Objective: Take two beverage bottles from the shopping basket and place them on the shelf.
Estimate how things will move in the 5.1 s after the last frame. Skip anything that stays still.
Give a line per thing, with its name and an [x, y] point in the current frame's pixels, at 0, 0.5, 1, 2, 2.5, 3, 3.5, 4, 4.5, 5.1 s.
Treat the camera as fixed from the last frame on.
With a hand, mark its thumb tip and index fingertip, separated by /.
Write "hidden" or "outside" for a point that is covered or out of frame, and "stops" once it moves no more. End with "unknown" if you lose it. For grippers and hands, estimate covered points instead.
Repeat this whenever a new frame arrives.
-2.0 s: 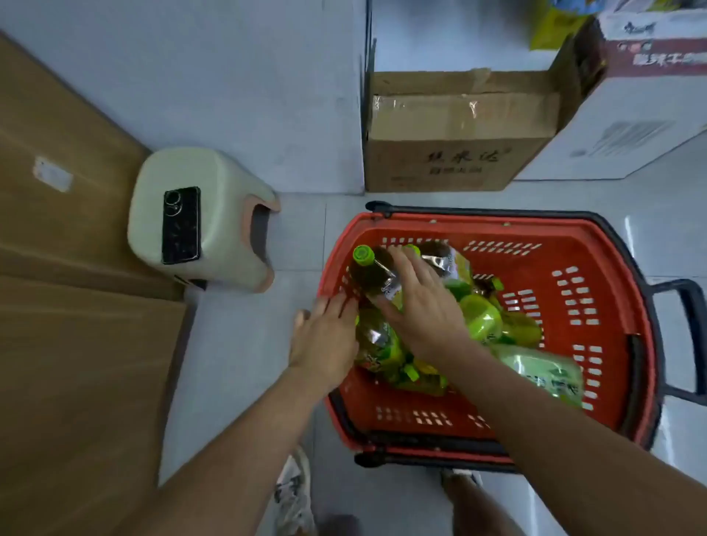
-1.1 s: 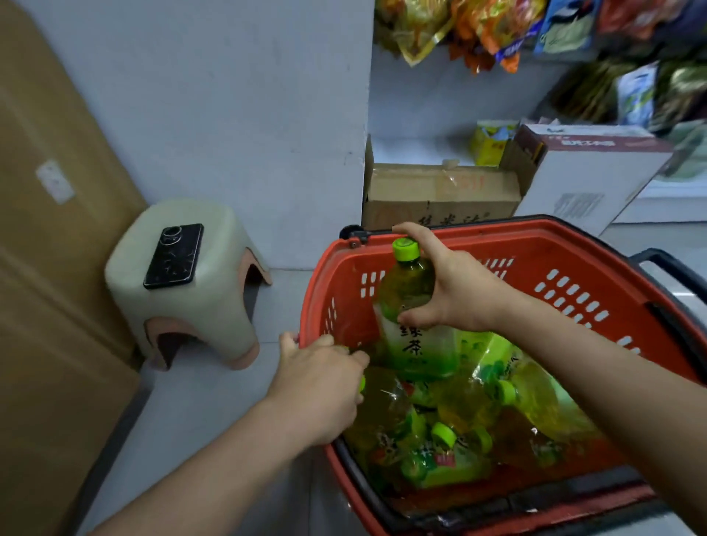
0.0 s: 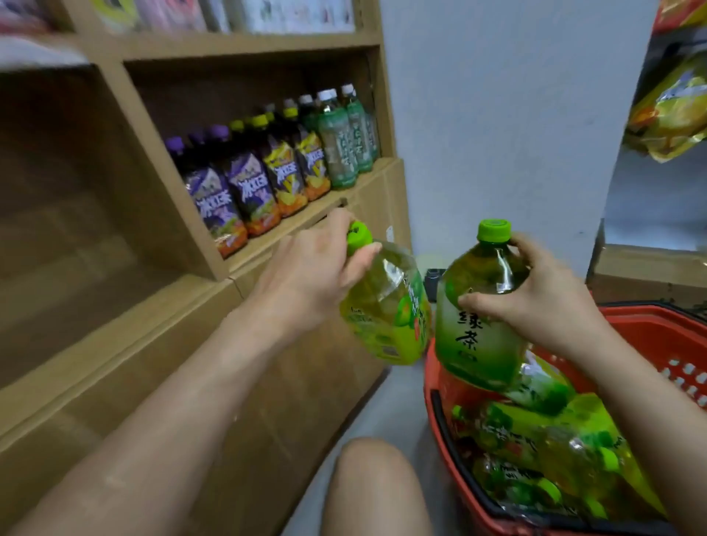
large green tea bottle: [483, 315] [140, 244] [71, 264] hidden hidden hidden [42, 239] stops
large green plum tea bottle: [384, 301] [49, 272] [4, 302] hidden hidden hidden outside stops
large green tea bottle: [538, 385] hidden hidden [546, 369] [554, 370] [533, 356] [254, 334] outside outside outside
large green grape tea bottle: outside outside outside outside [700, 504] [654, 425] [431, 302] outside outside outside
left hand: [381, 241]/[357, 227] [1, 151]/outside [64, 280]/[4, 220] [525, 353]/[525, 339] [543, 353]/[526, 342] [523, 309]/[504, 308] [171, 155]/[156, 174] outside outside outside
right hand: [464, 302]/[480, 244] [119, 221]/[174, 133] [56, 241]/[94, 178] [603, 380]/[604, 366] [648, 500]/[595, 395] [629, 401]/[621, 335] [389, 271]/[417, 203] outside/[26, 220] outside outside

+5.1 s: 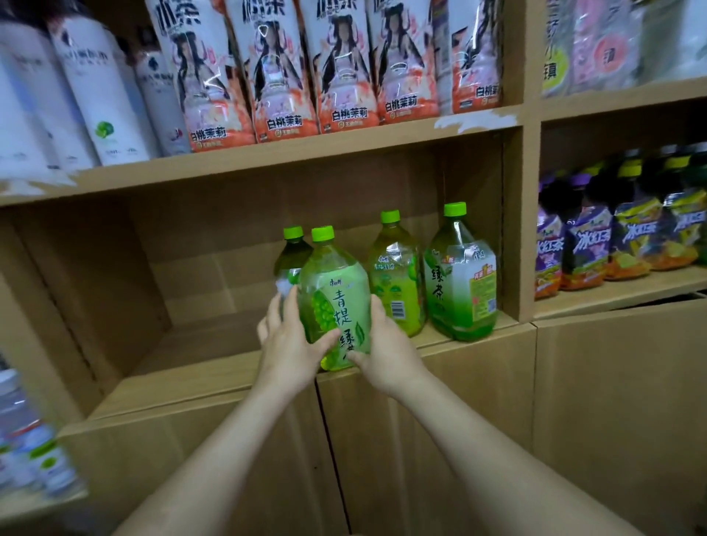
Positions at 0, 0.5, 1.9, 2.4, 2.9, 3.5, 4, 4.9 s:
large green tea bottle: [460, 276] [454, 273] [229, 328] [182, 320] [183, 282] stops
large green tea bottle: [292, 267] [292, 267] [292, 267] [236, 310] [191, 316] [154, 312] [150, 305] [153, 300]
large green grape tea bottle: [334, 304] [341, 292] [336, 288] stops
left hand: [339, 327]/[294, 283] [344, 314]/[300, 280] [234, 312]/[205, 277] [171, 303]/[137, 268] [200, 315]/[169, 271] [178, 343]/[135, 306] [168, 331]/[135, 296] [183, 310]/[126, 277]
right hand: [346, 352]/[371, 294] [428, 286]/[487, 233] [251, 266]/[264, 211] [197, 310]/[205, 249] [200, 318]/[209, 267] [166, 303]/[180, 269] [157, 289]/[176, 267] [191, 309]/[196, 288]

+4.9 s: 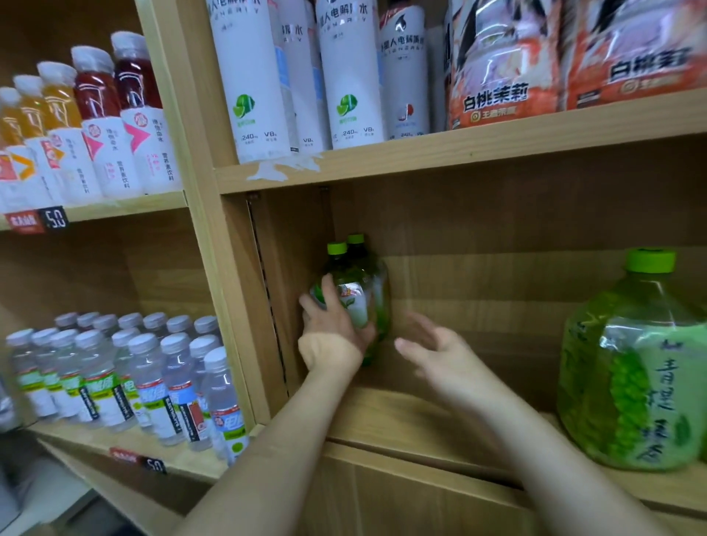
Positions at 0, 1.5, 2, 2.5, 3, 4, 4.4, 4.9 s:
large green plum tea bottle: hidden [662, 379] [597, 335] [545, 298] [539, 293] [556, 293] stops
large green grape tea bottle: [638, 370] [504, 329] [491, 311] [476, 294] [477, 290] [480, 285] stops
left hand: [373, 323]/[325, 275] [509, 361]/[456, 295] [492, 337]/[451, 284] [481, 320]/[441, 268] [472, 320]/[448, 263] unknown
right hand: [398, 337]/[400, 306] [693, 425]/[669, 326] [576, 355]/[646, 302] [544, 314]/[580, 294] [556, 332]/[574, 277] unknown

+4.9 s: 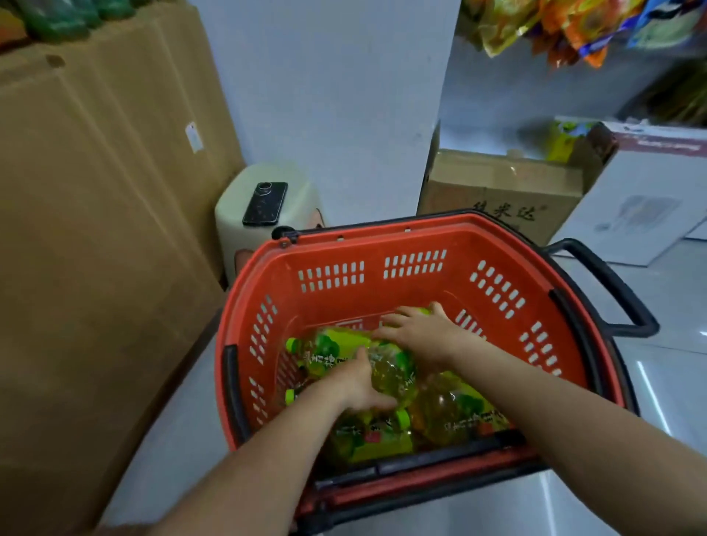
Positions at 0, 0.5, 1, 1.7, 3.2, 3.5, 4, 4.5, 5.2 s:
large green plum tea bottle: [394, 365] [339, 309] [278, 308] outside hidden hidden hidden hidden hidden
large green plum tea bottle: [335, 350] [335, 350] [323, 392] [235, 290] hidden hidden hidden hidden hidden
left hand: [396, 401]/[361, 343] [356, 331]/[308, 259] [302, 328]/[257, 260] [44, 312]/outside unknown
right hand: [421, 386]/[370, 330] [332, 316]/[336, 301] [335, 390]/[327, 331] [258, 322]/[309, 230] unknown

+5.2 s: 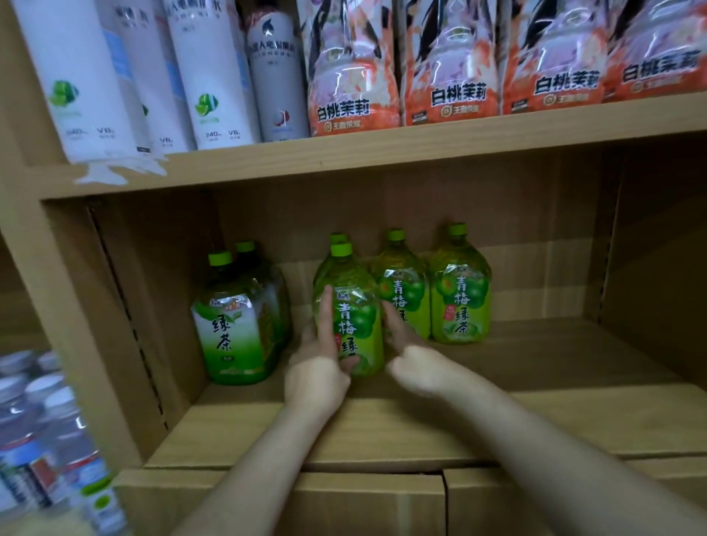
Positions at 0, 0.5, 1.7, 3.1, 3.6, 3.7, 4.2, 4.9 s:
left hand: [357, 357]/[326, 285] [487, 378]/[498, 359] unknown
right hand: [384, 365]/[376, 297] [618, 412]/[576, 390] unknown

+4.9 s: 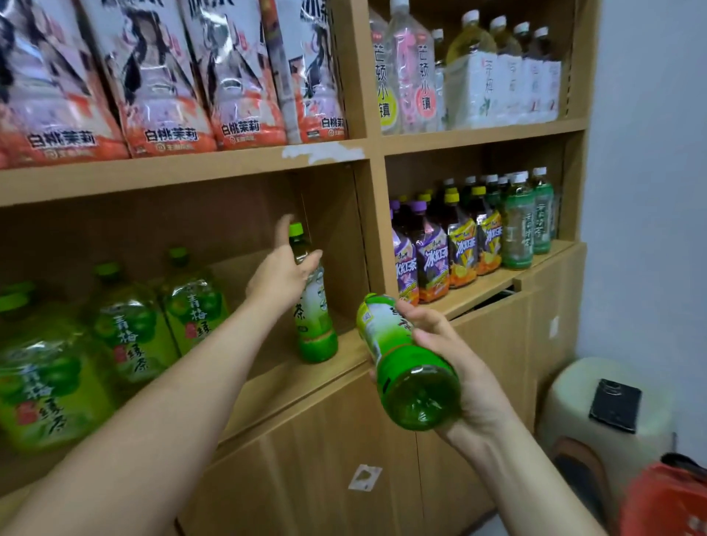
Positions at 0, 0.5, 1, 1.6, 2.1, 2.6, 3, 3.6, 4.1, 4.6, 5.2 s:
small green tea bottle: [310, 298] [299, 283] stops
small green tea bottle: [403, 359] [353, 344] [254, 317] [258, 275] stops
large green plum tea bottle: outside outside outside outside outside outside outside outside [361, 365] [142, 432] [66, 467]
large green plum tea bottle: outside outside outside outside outside outside outside outside [522, 421] [246, 353] [182, 382]
left hand: [320, 249]/[287, 216] [371, 320]/[374, 320] [283, 313]/[240, 290] [343, 327]/[355, 308] outside outside outside outside [396, 425]/[338, 275] [188, 432]/[179, 339] [198, 412]/[182, 362]
right hand: [403, 343]/[399, 321] [336, 389]/[372, 271] [326, 376]/[331, 303] [541, 393]/[536, 384] outside outside outside outside [469, 375]/[506, 295] [229, 334]/[289, 266] [190, 363]/[229, 286]

